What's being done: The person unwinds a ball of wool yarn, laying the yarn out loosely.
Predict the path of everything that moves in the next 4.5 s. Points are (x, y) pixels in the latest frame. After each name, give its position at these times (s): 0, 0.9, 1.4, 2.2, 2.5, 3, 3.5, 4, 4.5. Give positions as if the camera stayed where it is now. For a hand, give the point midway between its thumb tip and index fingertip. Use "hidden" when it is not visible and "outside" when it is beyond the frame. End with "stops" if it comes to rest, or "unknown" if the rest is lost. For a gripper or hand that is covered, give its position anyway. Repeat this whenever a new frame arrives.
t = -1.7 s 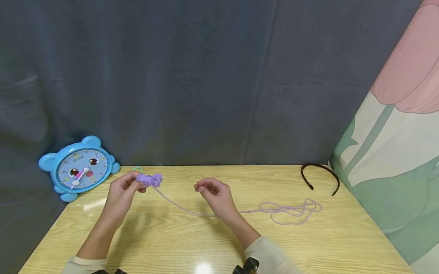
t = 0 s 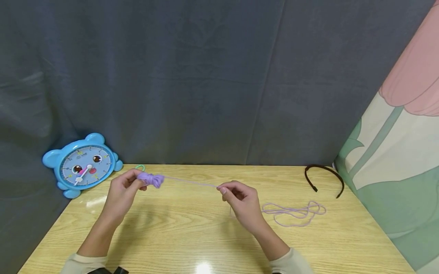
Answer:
right hand: (225, 190) (252, 182) (264, 177) (282, 168) (293, 165) (306, 162) (316, 160) (328, 159) (338, 158)

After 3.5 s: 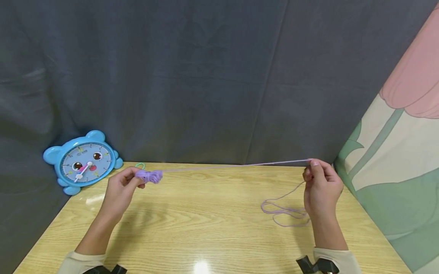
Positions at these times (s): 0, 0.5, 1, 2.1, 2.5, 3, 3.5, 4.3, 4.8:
purple ball of yarn: (149, 177) (148, 175) (147, 176) (140, 172) (140, 171) (143, 173) (149, 176) stops
left hand: (148, 177) (147, 175) (146, 175) (139, 172) (140, 173) (143, 175) (149, 177) stops
right hand: (316, 160) (327, 159) (337, 159) (362, 170) (359, 171) (331, 178) (274, 172) (192, 193) (199, 199)

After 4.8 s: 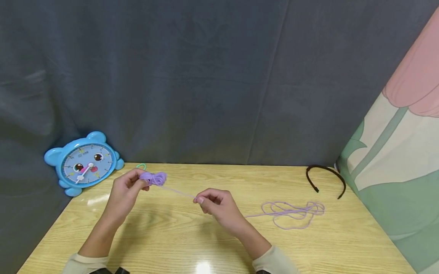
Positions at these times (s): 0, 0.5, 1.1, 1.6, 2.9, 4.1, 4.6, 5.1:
purple ball of yarn: (154, 179) (150, 177) (147, 176) (145, 171) (153, 171) (146, 175) stops
left hand: (153, 179) (149, 179) (147, 176) (146, 174) (153, 171) stops
right hand: (201, 201) (227, 183) (247, 171) (258, 167) (259, 167) (270, 172) (285, 171) (306, 168)

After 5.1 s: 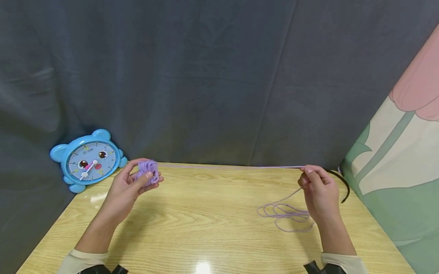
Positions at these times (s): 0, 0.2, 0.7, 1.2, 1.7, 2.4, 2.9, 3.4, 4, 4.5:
purple ball of yarn: (147, 173) (146, 172) (147, 172) (145, 171) (143, 170) (139, 168) (144, 172) (149, 173) (151, 174) (152, 175)
left hand: (157, 168) (155, 167) (155, 168) (154, 168) (152, 166) (146, 164) (151, 168) (156, 169) (158, 170) (159, 170)
right hand: (310, 170) (316, 169) (341, 168) (360, 169) (378, 172) (384, 173) (361, 170) (322, 168) (243, 177) (197, 192)

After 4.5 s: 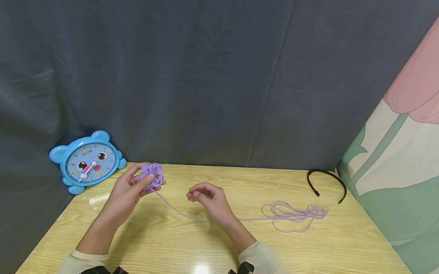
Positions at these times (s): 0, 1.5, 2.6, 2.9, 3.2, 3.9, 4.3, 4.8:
purple ball of yarn: (152, 176) (151, 176) (150, 176) (149, 176) (148, 175) (146, 175) (144, 174) (142, 174)
right hand: (196, 192) (218, 189) (251, 178) (258, 179) (266, 177) (294, 170) (312, 167) (330, 168)

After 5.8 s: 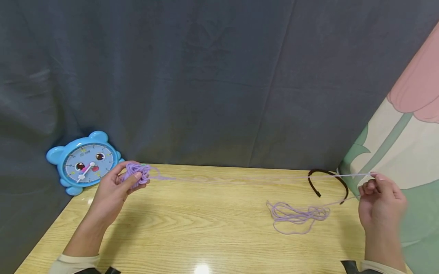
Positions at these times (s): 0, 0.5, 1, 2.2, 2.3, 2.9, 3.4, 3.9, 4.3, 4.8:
purple ball of yarn: (136, 174) (134, 172) (136, 174) (141, 176) (141, 176) (144, 178) (144, 177) (142, 177) stops
left hand: (145, 169) (143, 170) (144, 170) (150, 172) (151, 172) (154, 174) (154, 173) (152, 173) stops
right hand: (378, 176) (402, 182) (356, 177) (239, 176) (228, 178) (182, 195) (199, 196) (225, 186) (243, 183) (261, 180)

